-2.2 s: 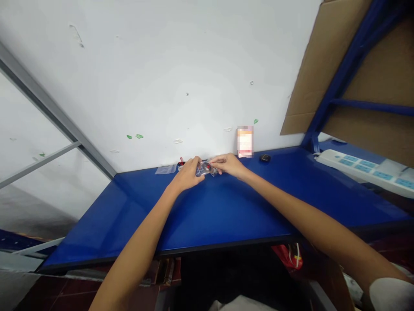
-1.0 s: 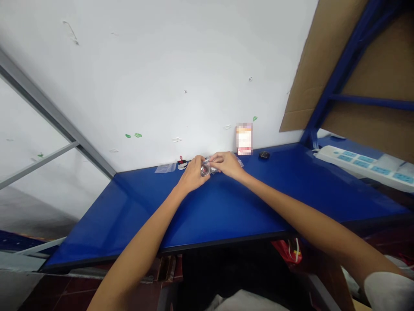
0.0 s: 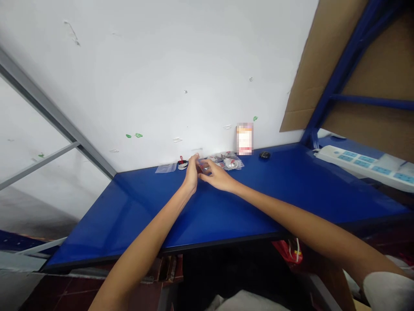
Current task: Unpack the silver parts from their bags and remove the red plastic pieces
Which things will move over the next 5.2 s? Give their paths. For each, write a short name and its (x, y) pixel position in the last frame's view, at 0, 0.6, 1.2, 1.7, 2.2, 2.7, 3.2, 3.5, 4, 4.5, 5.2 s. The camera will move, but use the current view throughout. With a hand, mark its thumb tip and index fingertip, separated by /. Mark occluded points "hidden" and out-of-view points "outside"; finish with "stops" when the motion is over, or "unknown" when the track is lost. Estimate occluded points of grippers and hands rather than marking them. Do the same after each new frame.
round silver part: (182, 164) (182, 164) (182, 164) (182, 164) (183, 165) (183, 165) (184, 166) (184, 166) (196, 163) (202, 166) (197, 166)
right hand: (199, 176)/(199, 164) (206, 178)/(205, 157) (213, 174)/(206, 163) (211, 176)/(206, 167) (213, 178)/(210, 169) (211, 181)/(210, 175) (211, 181)/(210, 175) (211, 180)/(210, 175) (212, 173)/(211, 165) (212, 173)/(210, 162) (212, 173)/(210, 161)

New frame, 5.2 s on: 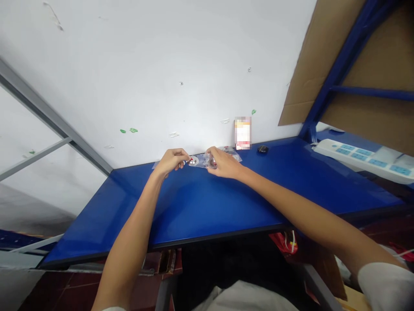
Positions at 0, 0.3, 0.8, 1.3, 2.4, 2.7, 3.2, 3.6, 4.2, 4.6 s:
round silver part: (193, 161) (202, 162) (210, 161) (211, 160) (206, 165) stops
left hand: (191, 158)/(188, 160) (200, 160)/(199, 161) (202, 156)/(204, 156) (198, 150)/(195, 149) (201, 157)/(205, 154) (201, 154)/(206, 156) (202, 160)/(207, 153) (205, 156)/(207, 152) (205, 155)/(206, 154) (204, 156)/(204, 149)
right hand: (210, 168)/(207, 156) (209, 169)/(206, 155) (208, 167)/(207, 155) (206, 165)/(209, 153) (210, 156)/(211, 152) (212, 154)/(209, 157) (210, 156)/(209, 154) (210, 152)/(209, 152) (207, 155)/(208, 151) (206, 157)/(207, 155)

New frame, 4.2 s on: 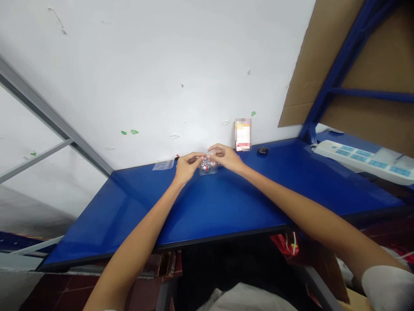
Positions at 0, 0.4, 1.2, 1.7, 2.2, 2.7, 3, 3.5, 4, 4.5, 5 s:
right hand: (207, 157)/(208, 153) (206, 158)/(207, 157) (210, 157)/(206, 157) (208, 158)/(206, 157) (213, 157)/(204, 157) (213, 158)/(204, 160) (212, 160)/(204, 159) (208, 159)/(207, 159) (207, 160)/(208, 161) (207, 159)/(209, 162) (208, 160)/(207, 159)

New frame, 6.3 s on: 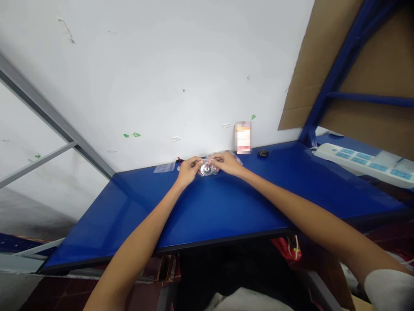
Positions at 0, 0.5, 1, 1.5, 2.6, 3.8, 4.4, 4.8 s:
left hand: (205, 161)/(206, 163) (206, 163)/(206, 165) (206, 163)/(206, 167) (204, 161)/(205, 164) (206, 164)/(206, 161) (202, 162)/(206, 159) (181, 165)/(181, 163) (182, 163)/(182, 164)
right hand: (208, 163)/(207, 164) (209, 164)/(207, 165) (207, 165)/(208, 167) (207, 164)/(206, 164) (209, 162)/(204, 161) (222, 159)/(215, 161) (219, 161)/(212, 165) (219, 161)/(211, 165)

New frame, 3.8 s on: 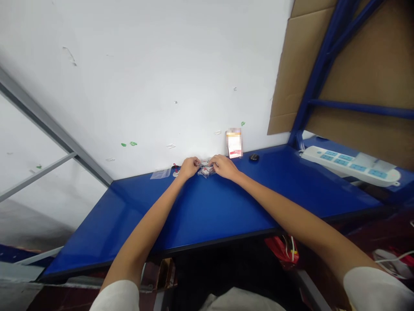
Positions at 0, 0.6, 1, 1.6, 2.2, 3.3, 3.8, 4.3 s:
round silver part: (176, 174) (176, 174) (176, 174) (176, 174) (189, 176) hidden hidden (188, 176)
clear plastic zip bag: (160, 174) (160, 174) (160, 174) (160, 174) (160, 174) (193, 169) (196, 168) (198, 168)
left hand: (197, 168)/(200, 165) (177, 171)/(177, 169) (178, 170)/(178, 170) (174, 168)/(179, 167) (185, 177)/(190, 180) (193, 164)/(194, 165) (194, 167)/(200, 170) (186, 169)/(188, 169)
right hand: (215, 164)/(209, 167) (212, 166)/(206, 171) (212, 167)/(205, 171) (212, 166)/(205, 171) (210, 168)/(204, 172) (193, 181)/(195, 156) (202, 177)/(197, 160) (202, 176)/(197, 161)

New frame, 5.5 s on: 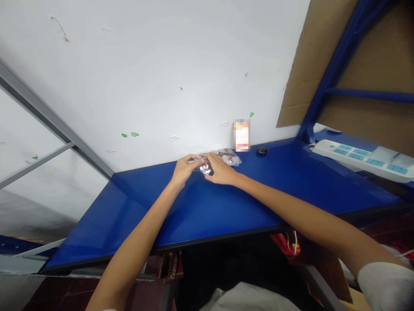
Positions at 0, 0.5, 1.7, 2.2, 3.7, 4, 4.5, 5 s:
round silver part: (193, 168) (193, 168) (204, 164) (208, 171) (211, 173) (212, 173) (213, 167) (206, 166)
clear plastic zip bag: (206, 165) (211, 162) (210, 175) (209, 175) (212, 172) (213, 172) (211, 164) (206, 163)
left hand: (205, 161)/(202, 160) (182, 157)/(184, 157) (203, 163)/(201, 158) (208, 167)/(207, 169) (210, 169)/(210, 173) (210, 169)/(212, 172) (201, 158)/(201, 158) (203, 159)/(204, 160)
right hand: (206, 174)/(200, 159) (209, 167)/(203, 157) (206, 162)/(200, 171) (206, 163)/(202, 173) (207, 159)/(203, 166) (208, 159)/(205, 166) (216, 161)/(208, 156) (206, 160)/(207, 155)

